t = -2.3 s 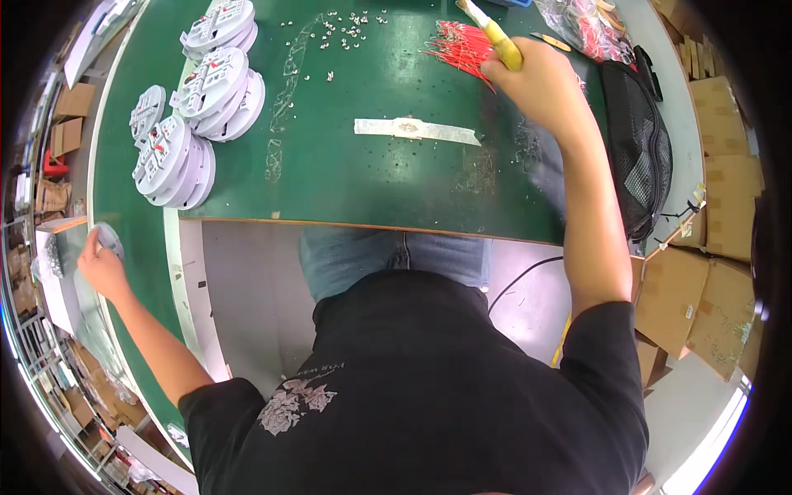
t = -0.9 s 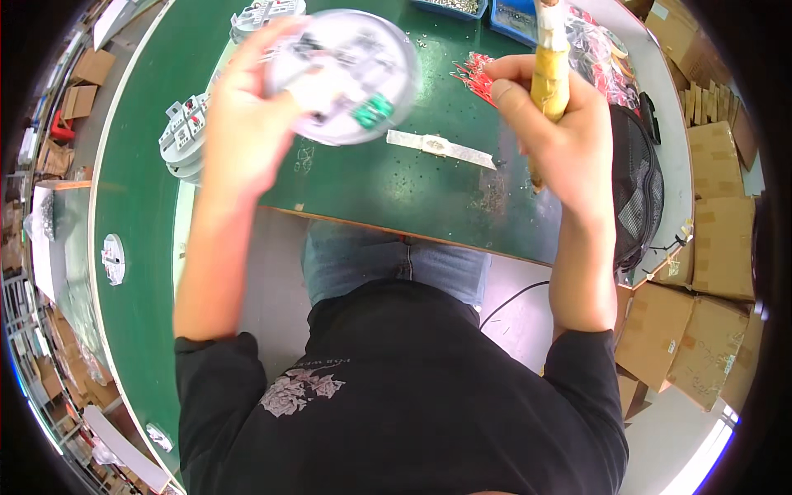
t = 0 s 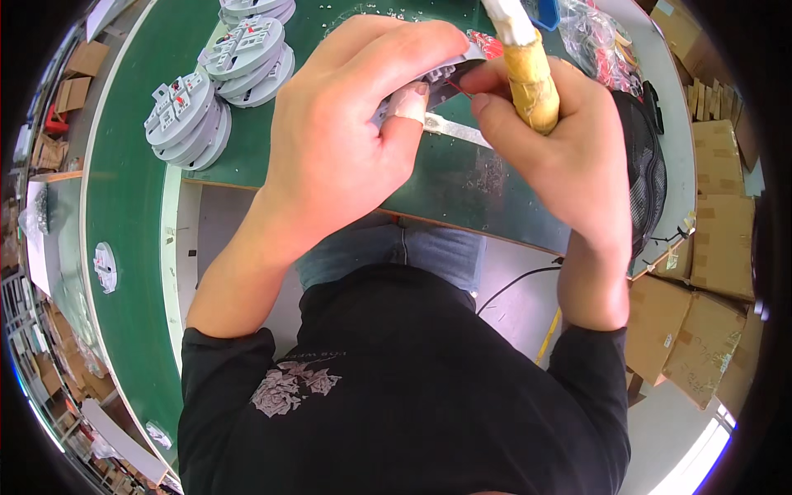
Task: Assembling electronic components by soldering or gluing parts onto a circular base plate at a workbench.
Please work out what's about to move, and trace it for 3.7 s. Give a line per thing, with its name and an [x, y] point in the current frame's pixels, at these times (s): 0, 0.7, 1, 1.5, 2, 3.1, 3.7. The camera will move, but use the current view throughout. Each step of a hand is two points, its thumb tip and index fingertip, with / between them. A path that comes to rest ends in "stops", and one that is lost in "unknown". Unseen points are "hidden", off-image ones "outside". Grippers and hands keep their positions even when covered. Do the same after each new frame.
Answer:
yellow tape-wrapped tool: [530, 77] [531, 90] [438, 155] [604, 73] [485, 2] [554, 78] [540, 69]
round gray base plate: [427, 80] [423, 111] [403, 118] [429, 109] [408, 111] [411, 118] [418, 121]
short red wire: [453, 85] [468, 102] hidden hidden hidden hidden hidden
left hand: [416, 81]/[455, 36] [444, 101]/[439, 51] [414, 97]/[409, 66] [438, 151]/[452, 127] [432, 164]/[434, 145] [411, 109]/[413, 71] [428, 161]/[426, 81]
right hand: [485, 102]/[481, 86] [489, 115]/[483, 91] [453, 142]/[438, 111] [643, 42]/[639, 37] outside [641, 57]/[615, 29] [609, 35]/[547, 25]

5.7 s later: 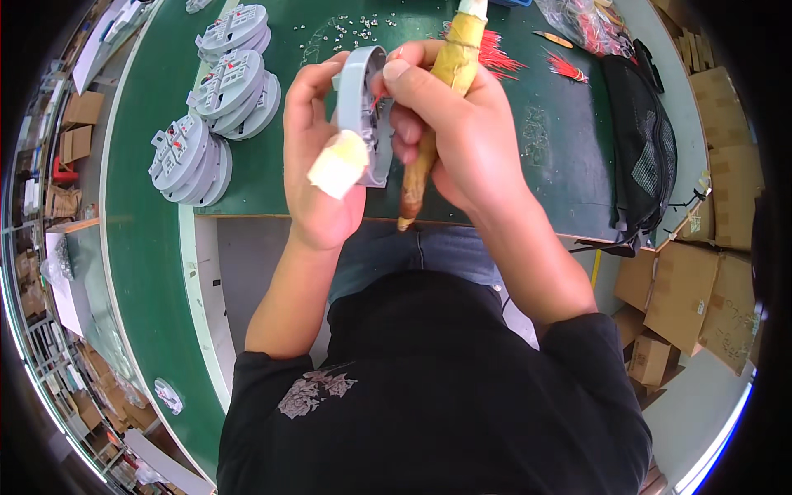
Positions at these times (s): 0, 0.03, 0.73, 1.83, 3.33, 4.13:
yellow tape-wrapped tool: [445, 93] [446, 93] [405, 82] [436, 99] [443, 121] [556, 75]
round gray base plate: [365, 116] [363, 116] [345, 107] [356, 101] [382, 106] [293, 168]
short red wire: [377, 99] [377, 99] hidden [365, 71] hidden hidden
left hand: [363, 141]/[341, 58] [353, 143]/[341, 58] [318, 124]/[317, 52] [318, 116]/[319, 38] [369, 147]/[338, 45] [238, 191]/[236, 137]
right hand: [384, 68]/[377, 71] [387, 69]/[380, 70] [378, 104]/[376, 83] [369, 98]/[384, 67] [402, 96]/[404, 74] [479, 81]/[479, 42]

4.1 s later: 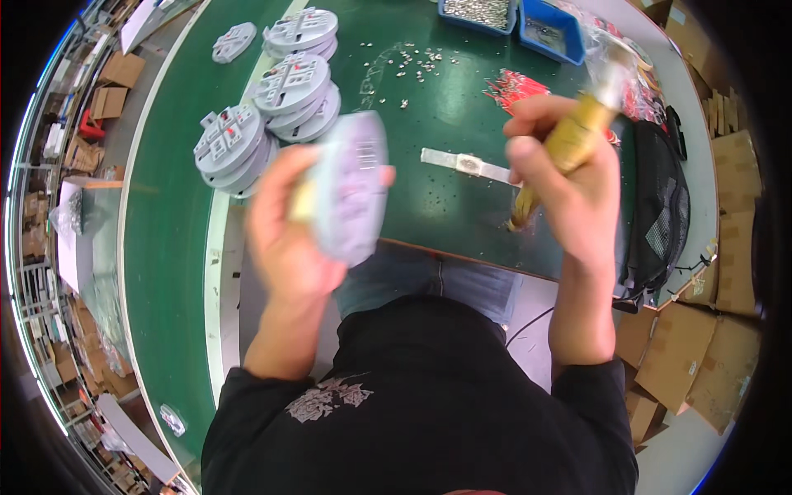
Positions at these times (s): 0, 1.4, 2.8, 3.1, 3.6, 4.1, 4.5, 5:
yellow tape-wrapped tool: [572, 142] [575, 104] [551, 99] [607, 101] [592, 123] [618, 128] [540, 99] [555, 131]
round gray base plate: [350, 188] hidden [138, 313] stops
round gray base plate: [234, 42] [122, 113] [314, 166] [379, 113] [482, 122] [445, 119] [408, 131] [452, 151]
left hand: [291, 197]/[299, 149] [107, 115]/[121, 98] [296, 171]/[266, 127] [356, 117]/[326, 69] [476, 124]/[465, 57] [446, 127]/[429, 65] [406, 133]/[385, 78] [447, 154]/[441, 97]
right hand: [509, 141]/[514, 107] [539, 109]/[544, 107] [547, 107]/[554, 95] [569, 104]/[572, 95] [534, 138]/[538, 122] [559, 129]/[562, 119] [530, 121]/[544, 107] [516, 156]/[517, 144]

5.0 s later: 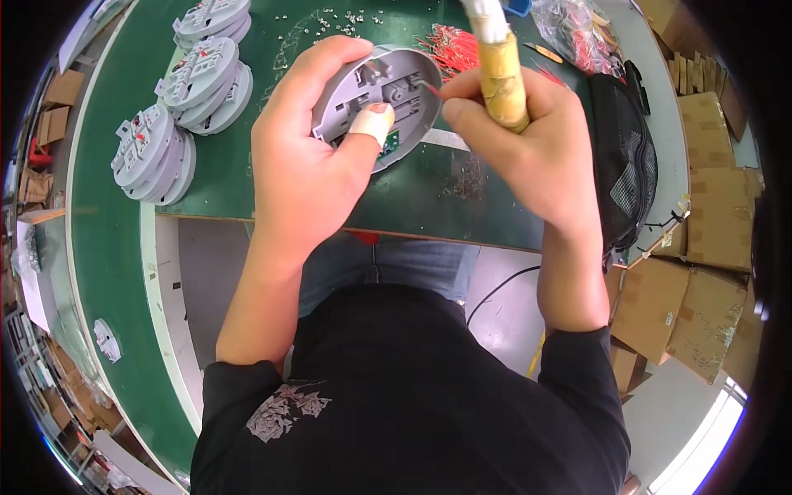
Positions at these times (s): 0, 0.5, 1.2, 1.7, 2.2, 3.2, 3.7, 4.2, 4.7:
yellow tape-wrapped tool: [501, 77] [475, 93] [463, 93] [448, 102] [381, 57] [389, 196] outside outside [503, 15]
round gray base plate: [377, 109] [387, 116] [381, 122] [381, 126] [397, 137] [372, 147] [340, 54] [382, 122] [382, 122]
short red wire: [431, 88] [422, 100] [417, 103] [414, 110] [404, 120] [362, 61] [344, 38] [370, 97] [370, 97]
left hand: [372, 112]/[358, 50] [381, 127]/[373, 63] [377, 135]/[368, 71] [377, 137]/[363, 75] [397, 144]/[378, 83] [362, 130]/[339, 99] [323, 73]/[306, 40] [387, 149]/[383, 132] [350, 77]/[349, 56]
right hand: [455, 108]/[457, 95] [445, 121]/[447, 104] [444, 121]/[442, 99] [438, 130]/[436, 100] [404, 89]/[395, 68] [416, 170]/[390, 138] outside outside outside

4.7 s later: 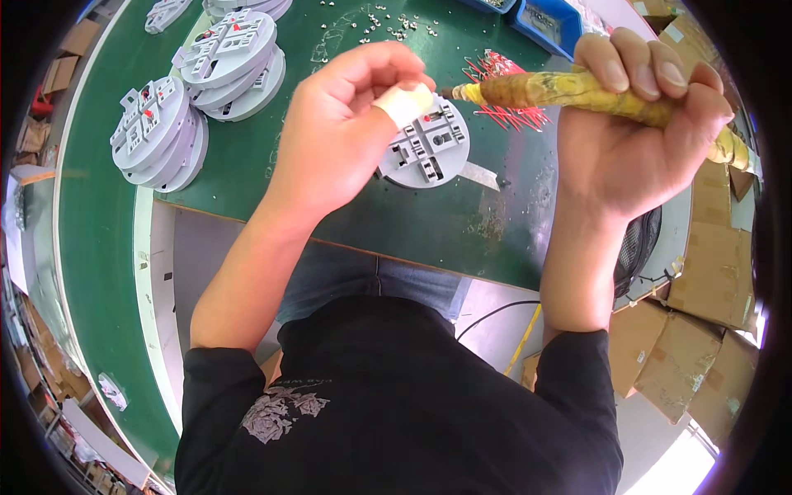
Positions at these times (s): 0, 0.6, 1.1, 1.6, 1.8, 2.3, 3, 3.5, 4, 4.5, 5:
yellow tape-wrapped tool: [606, 98] [614, 143] [596, 153] [575, 146] [556, 133] [552, 99] [497, 111] [511, 154] [442, 158] [488, 147] [456, 211]
round gray base plate: [423, 141] [423, 141] [431, 142] [438, 153] [439, 148] [449, 152] [399, 148] [388, 175] [373, 178] [388, 184] [396, 198]
left hand: [420, 99]/[421, 73] [417, 124]/[424, 98] [445, 176]/[444, 96] [442, 195]/[456, 119] [446, 195]/[457, 119] [457, 196]/[459, 116] [391, 192]/[393, 70] [341, 199]/[385, 97] [332, 189]/[352, 86] [360, 190]/[373, 90] [354, 190]/[381, 109]
right hand: [715, 98]/[704, 91] [728, 162]/[722, 153] [717, 161]/[698, 98] [661, 126]/[611, 99] [615, 105]/[568, 95] [474, 67]/[475, 76] [431, 123]/[429, 118] [420, 161]/[420, 140] [398, 184]/[403, 161] [403, 167]/[423, 142] [394, 195]/[421, 164]

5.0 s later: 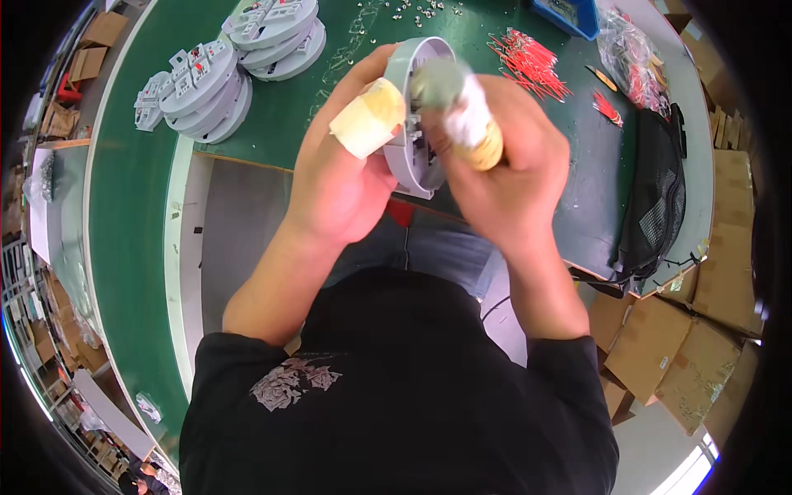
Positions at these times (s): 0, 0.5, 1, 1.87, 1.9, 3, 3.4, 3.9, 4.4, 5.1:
yellow tape-wrapped tool: [473, 130] [478, 108] [527, 75] [513, 55] [510, 60] [534, 96] [520, 96] [532, 89] [512, 66] [470, 162]
round gray base plate: [418, 118] [413, 169] [137, 207] hidden hidden [113, 296] stops
round gray base plate: [151, 100] [151, 100] [151, 100] [106, 154] [104, 150] [427, 114] [428, 121] [432, 111] [472, 115] [451, 116]
short red wire: hidden hidden hidden hidden hidden [467, 99] [461, 105] [470, 112] [483, 126] [465, 99]
left hand: [381, 102]/[407, 55] [383, 159]/[414, 115] [124, 213]/[113, 183] [104, 160]/[101, 147] [95, 159]/[95, 144] [422, 145]/[417, 75] [435, 117]/[426, 54] [424, 120]/[444, 68] [463, 126]/[485, 84] [456, 90]/[454, 63]
right hand: [417, 116]/[440, 88] [425, 156]/[447, 139] [505, 106]/[516, 102] [518, 76]/[528, 69] [516, 80]/[524, 73] [482, 111]/[479, 101] [470, 112]/[469, 105] [486, 115]/[487, 103] [507, 107]/[527, 90] [509, 142]/[497, 110]

